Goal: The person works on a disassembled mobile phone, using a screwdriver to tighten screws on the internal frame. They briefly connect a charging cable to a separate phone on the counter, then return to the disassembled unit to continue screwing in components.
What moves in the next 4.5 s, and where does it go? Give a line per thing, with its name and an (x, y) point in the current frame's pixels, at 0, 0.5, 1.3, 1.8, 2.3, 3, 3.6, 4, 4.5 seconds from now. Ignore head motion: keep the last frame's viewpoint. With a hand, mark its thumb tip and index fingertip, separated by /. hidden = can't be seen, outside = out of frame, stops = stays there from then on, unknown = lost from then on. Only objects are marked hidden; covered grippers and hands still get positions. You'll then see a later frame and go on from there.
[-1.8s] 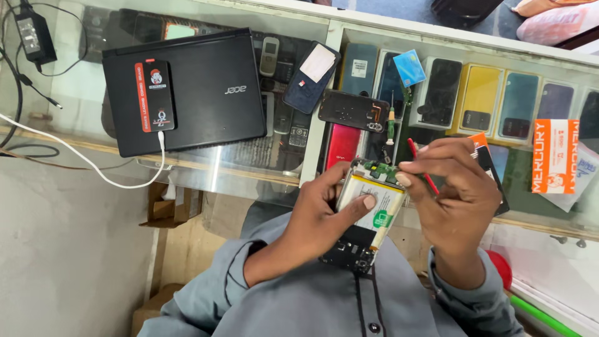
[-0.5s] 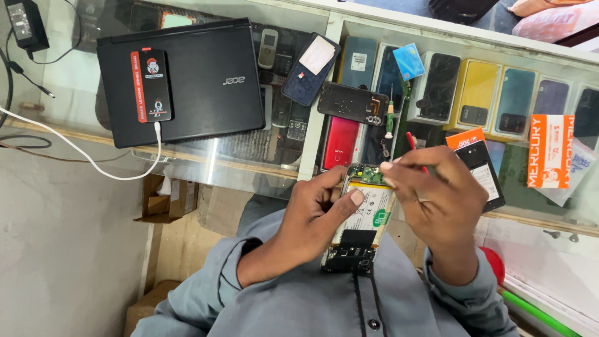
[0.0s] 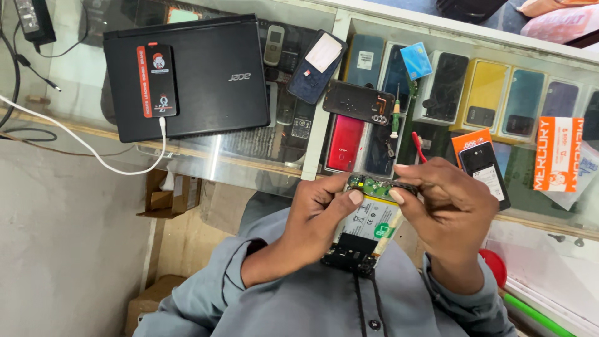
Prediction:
disassembled phone with exposed battery: (367, 225) (394, 278) (369, 274) (359, 311) outside outside outside outside outside
left hand: (364, 192)/(384, 188) (386, 251)/(402, 245) (353, 248)/(375, 241) (343, 285)/(365, 279) (374, 317)/(371, 329) outside outside outside outside
right hand: (397, 185)/(406, 160) (420, 250)/(431, 227) (402, 247)/(411, 218) (387, 280)/(388, 260) (390, 311)/(385, 294) outside outside outside outside

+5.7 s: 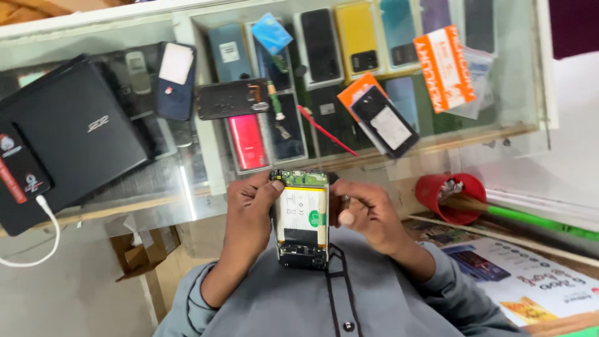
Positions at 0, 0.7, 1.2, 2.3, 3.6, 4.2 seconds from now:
disassembled phone with exposed battery: (302, 218) (255, 278) (249, 274) (38, 277) (83, 168) (74, 112)
metal tweezers: hidden (312, 135) (324, 133) (24, 217) (115, 111) (113, 51)
left hand: (278, 183)/(294, 187) (227, 229)/(241, 233) (231, 228)/(251, 233) (13, 227)/(69, 224) (64, 138)/(66, 180) (57, 95)/(60, 129)
right hand: (343, 214)/(333, 190) (310, 160)/(322, 152) (333, 143)/(317, 131) (11, 229)/(17, 190) (133, 167)/(50, 116) (143, 120)/(38, 47)

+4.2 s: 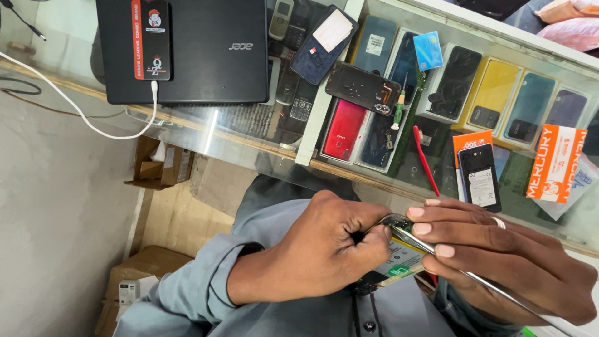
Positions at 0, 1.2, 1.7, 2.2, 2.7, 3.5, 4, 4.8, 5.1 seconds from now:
disassembled phone with exposed battery: (395, 256) (424, 225) (434, 208) (444, 194) (436, 163) (448, 133) (456, 136) (460, 129) (466, 124)
metal tweezers: (477, 279) (504, 243) (513, 229) (519, 209) (459, 176) (457, 160) (465, 158) (470, 147) (502, 147)
left hand: (385, 235)/(366, 247) (410, 207)/(396, 217) (420, 194)/(405, 201) (430, 184)/(413, 190) (420, 153)/(413, 158) (413, 133)/(455, 92) (433, 137)/(460, 113) (448, 121)/(455, 118) (449, 116)/(459, 110)
right hand: (434, 285)/(430, 244) (454, 253)/(468, 207) (466, 243)/(467, 194) (472, 218)/(490, 183) (466, 206)/(482, 163) (458, 193)/(485, 157) (460, 192)/(489, 151) (462, 165)/(490, 146) (478, 165)/(520, 131)

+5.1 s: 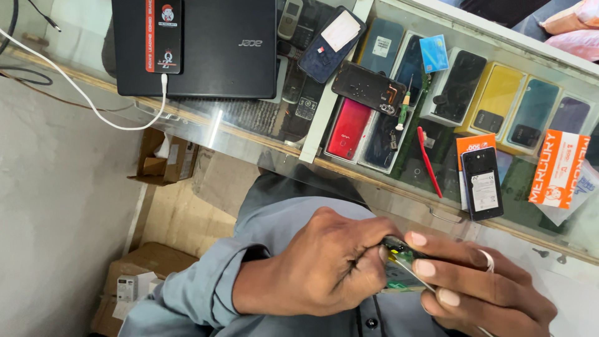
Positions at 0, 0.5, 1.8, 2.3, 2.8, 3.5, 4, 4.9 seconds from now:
disassembled phone with exposed battery: (397, 268) (395, 254) (400, 226) (394, 204) (399, 201) (347, 154) (287, 162) (116, 116)
metal tweezers: (431, 289) (431, 273) (490, 245) hidden hidden hidden (361, 136) (374, 139)
white charging cable: (90, 103) (90, 103) (90, 103) (90, 103) (90, 103) (90, 103) (90, 103) (28, 49)
left hand: (383, 257)/(394, 249) (369, 242)/(402, 206) (385, 208)/(394, 189) (382, 178)/(401, 168) (377, 175)/(401, 164) (331, 113)/(345, 117) (266, 124)/(285, 127) (81, 88)/(95, 89)
right hand: (414, 294)/(441, 287) (421, 282)/(450, 264) (482, 223)/(476, 205) (449, 179)/(433, 165) (427, 184)/(423, 163) (419, 128)/(415, 117) (364, 126)/(364, 119) (129, 59)/(146, 58)

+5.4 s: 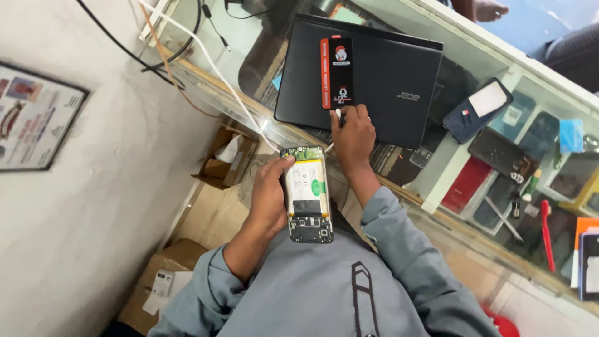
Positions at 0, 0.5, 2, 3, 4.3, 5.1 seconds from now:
disassembled phone with exposed battery: (307, 195) (288, 129) (314, 146) (305, 154) (262, 112) (279, 117)
white charging cable: (229, 89) (208, 45) outside outside (207, 45) (220, 65)
smartphone with red stripe sticker: (337, 73) (344, 88) stops
left hand: (289, 159)/(298, 163) (286, 90)/(301, 97) (327, 123)/(325, 134) (321, 128)/(323, 137) (259, 75)/(284, 61) (264, 83)/(293, 77)
right hand: (332, 112)/(342, 114) (331, 101)/(337, 106) (358, 118)/(345, 103) (347, 122)/(344, 97) (384, 156)/(388, 150) (377, 159)/(380, 153)

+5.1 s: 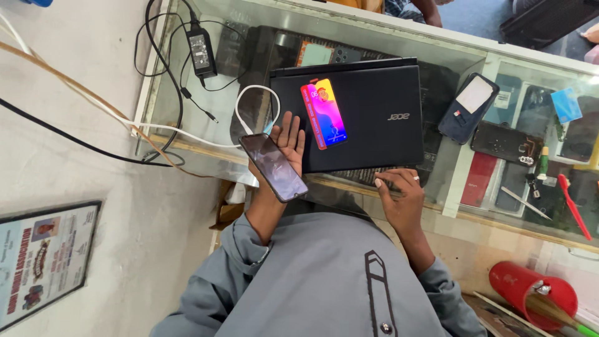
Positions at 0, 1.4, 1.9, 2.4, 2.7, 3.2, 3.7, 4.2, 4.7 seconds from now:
disassembled phone with exposed battery: (273, 167) (300, 229) (276, 236) (287, 149) (290, 121) (295, 116) (299, 116) (300, 107) (286, 103)
white charging cable: (206, 141) (237, 137) (253, 155) (224, 154) (263, 171) (254, 169) (258, 168) (258, 159) (247, 150)
left hand: (250, 139)/(276, 127) (320, 207)/(322, 203) (290, 205)/(297, 208) (287, 113)/(295, 117) (292, 83)/(301, 86) (309, 81)/(320, 81) (313, 83)/(324, 80) (314, 72)/(325, 70) (301, 68)/(313, 66)
right hand: (378, 180)/(379, 175) (335, 216)/(329, 201) (369, 182)/(364, 172) (351, 165)/(355, 155) (353, 161)/(357, 157) (341, 159)/(345, 156) (340, 157)/(344, 156) (340, 148)/(344, 144) (328, 140)/(332, 140)

